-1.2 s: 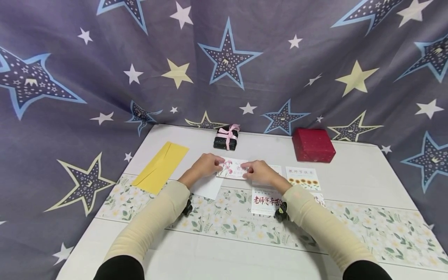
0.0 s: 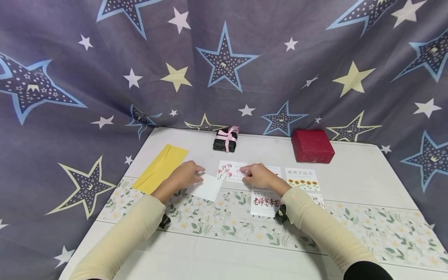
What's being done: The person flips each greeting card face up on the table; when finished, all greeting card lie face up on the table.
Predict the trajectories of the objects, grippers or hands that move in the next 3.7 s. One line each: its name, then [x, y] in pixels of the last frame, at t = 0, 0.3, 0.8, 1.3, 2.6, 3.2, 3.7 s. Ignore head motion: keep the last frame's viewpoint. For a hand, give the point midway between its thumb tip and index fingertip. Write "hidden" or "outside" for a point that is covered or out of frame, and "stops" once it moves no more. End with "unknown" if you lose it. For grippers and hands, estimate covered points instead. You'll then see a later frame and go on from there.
white greeting card with red calligraphy 桃李满天下: [206, 187] [205, 187] [203, 192] [203, 195] [205, 188] [217, 179] [228, 182]
left hand: [200, 174] [190, 186] [189, 189] [188, 192] [188, 183] [199, 178] [209, 181]
right hand: [237, 173] [236, 171] [224, 183] [217, 190] [216, 180] [229, 175] [237, 187]

